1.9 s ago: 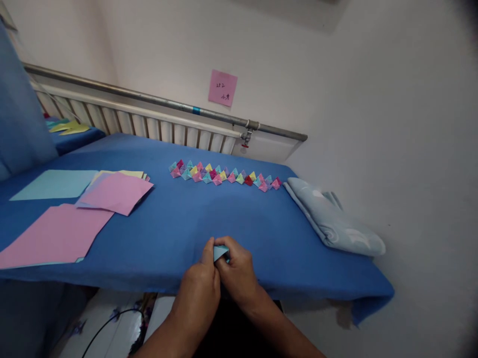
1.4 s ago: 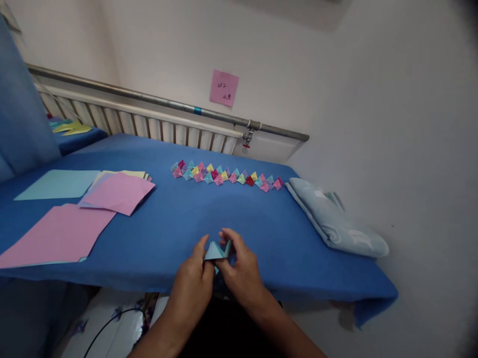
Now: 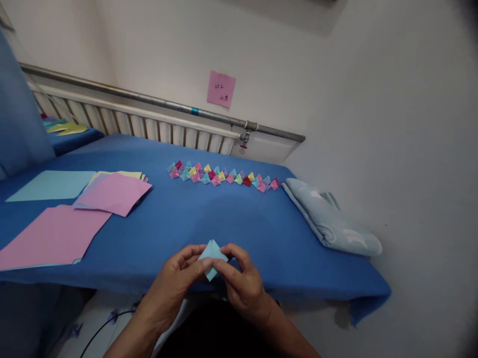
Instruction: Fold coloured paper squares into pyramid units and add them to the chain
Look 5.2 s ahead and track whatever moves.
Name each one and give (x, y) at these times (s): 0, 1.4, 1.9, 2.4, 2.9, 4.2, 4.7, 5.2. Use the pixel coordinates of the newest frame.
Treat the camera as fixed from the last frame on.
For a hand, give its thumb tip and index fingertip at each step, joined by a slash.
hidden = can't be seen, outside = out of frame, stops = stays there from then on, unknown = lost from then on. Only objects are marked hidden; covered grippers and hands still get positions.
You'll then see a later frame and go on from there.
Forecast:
small light blue folded paper: (212, 259) (210, 275) (211, 278) (214, 282) (208, 266) (200, 266) (205, 267) (207, 270)
left hand: (210, 256)/(213, 250) (210, 277)/(211, 278) (214, 276)/(212, 282) (217, 277)/(212, 286) (206, 259)/(209, 272) (192, 249)/(188, 269) (197, 255)/(194, 273) (201, 262)/(198, 280)
right hand: (229, 269)/(211, 262) (216, 272)/(214, 279) (218, 266)/(213, 272) (214, 262)/(213, 274) (213, 262)/(218, 278) (210, 285)/(212, 282) (216, 268)/(221, 279) (216, 266)/(225, 275)

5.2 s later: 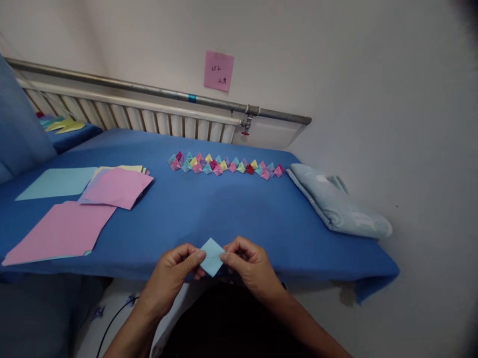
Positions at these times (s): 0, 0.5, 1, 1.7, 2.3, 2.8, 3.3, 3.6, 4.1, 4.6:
small light blue folded paper: (212, 257) (213, 257) (218, 258) (219, 253) stops
left hand: (207, 250)/(204, 266) (210, 249)/(205, 266) (217, 238)/(217, 250) (215, 235)/(212, 248) (213, 253)/(225, 251) (213, 262)/(220, 253) (208, 268)/(219, 258) (210, 264)/(219, 254) (214, 259)/(218, 254) (212, 258)/(217, 253)
right hand: (221, 252)/(231, 260) (224, 256)/(235, 255) (226, 255)/(227, 253) (226, 251)/(223, 250) (234, 247)/(226, 248) (230, 261)/(221, 255) (231, 259)/(222, 254) (230, 260)/(222, 255) (230, 258)/(222, 252) (229, 253)/(223, 250)

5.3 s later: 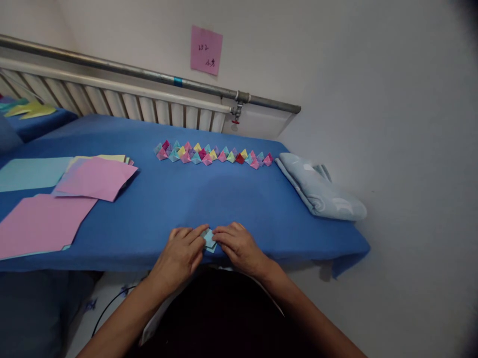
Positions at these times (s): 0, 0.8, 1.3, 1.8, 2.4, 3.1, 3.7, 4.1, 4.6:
left hand: (199, 246)/(207, 246) (203, 243)/(213, 233) (206, 240)/(210, 238) (205, 232)/(206, 238) (202, 232)/(198, 240) (201, 234)/(197, 242) stops
right hand: (220, 242)/(210, 241) (218, 239)/(213, 238) (218, 235)/(216, 239) (217, 231)/(218, 237) stops

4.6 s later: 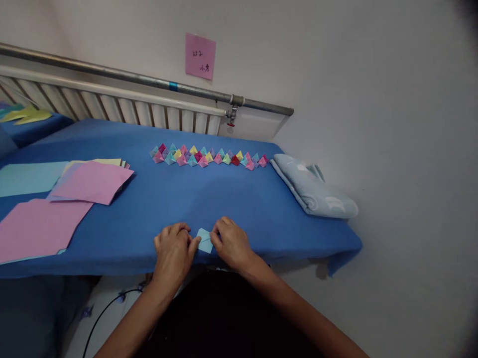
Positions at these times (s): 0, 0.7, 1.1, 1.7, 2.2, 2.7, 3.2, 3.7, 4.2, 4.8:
small light blue folded paper: (204, 241) (205, 241) (207, 241) (206, 223) (206, 232) (208, 237) stops
left hand: (197, 236)/(192, 244) (194, 236)/(203, 230) (198, 238)/(206, 235) (207, 225)/(194, 226) (206, 234)/(201, 235) (200, 240)/(210, 240) (198, 246)/(205, 244) (199, 243)/(210, 236) (198, 243)/(209, 238) (199, 243)/(209, 241)

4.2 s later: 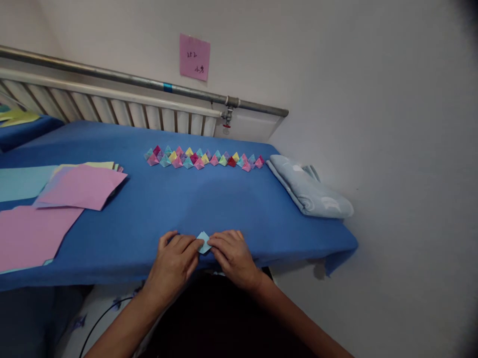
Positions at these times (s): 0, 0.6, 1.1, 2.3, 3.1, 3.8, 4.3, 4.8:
left hand: (194, 249)/(206, 243) (195, 249)/(205, 246) (194, 248)/(205, 249) (200, 246)/(206, 245) (201, 236)/(203, 227) (201, 236)/(203, 228) (199, 237)/(202, 229) (180, 240)/(184, 238)
right hand: (212, 247)/(205, 245) (211, 249)/(204, 246) (212, 249)/(204, 246) (215, 243)/(213, 247) (215, 239)/(215, 245) (215, 237)/(215, 244) (207, 235)/(202, 237) (205, 236)/(201, 238)

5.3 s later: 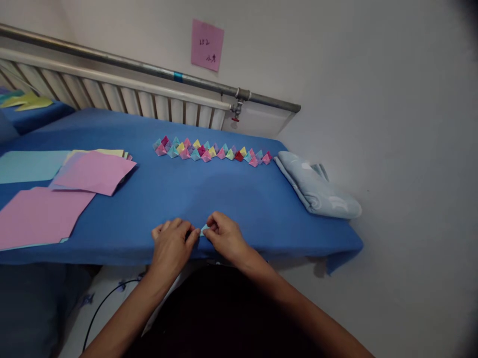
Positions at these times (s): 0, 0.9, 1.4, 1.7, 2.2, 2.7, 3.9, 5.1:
small light blue folded paper: (204, 230) (207, 229) (209, 230) (210, 231) (213, 230) (213, 230) (221, 213) (219, 217)
left hand: (196, 229)/(193, 234) (199, 231)/(191, 235) (198, 231)/(191, 235) (198, 229)/(206, 226) (208, 233)/(208, 231) (208, 233)/(210, 229) (215, 219)/(218, 222) (215, 217)/(216, 212)
right hand: (206, 229)/(207, 227) (209, 232)/(215, 225) (218, 232)/(223, 227) (221, 231)/(224, 227) (229, 224)/(230, 223) (230, 224)/(230, 223) (221, 216)/(219, 213) (224, 218)/(217, 212)

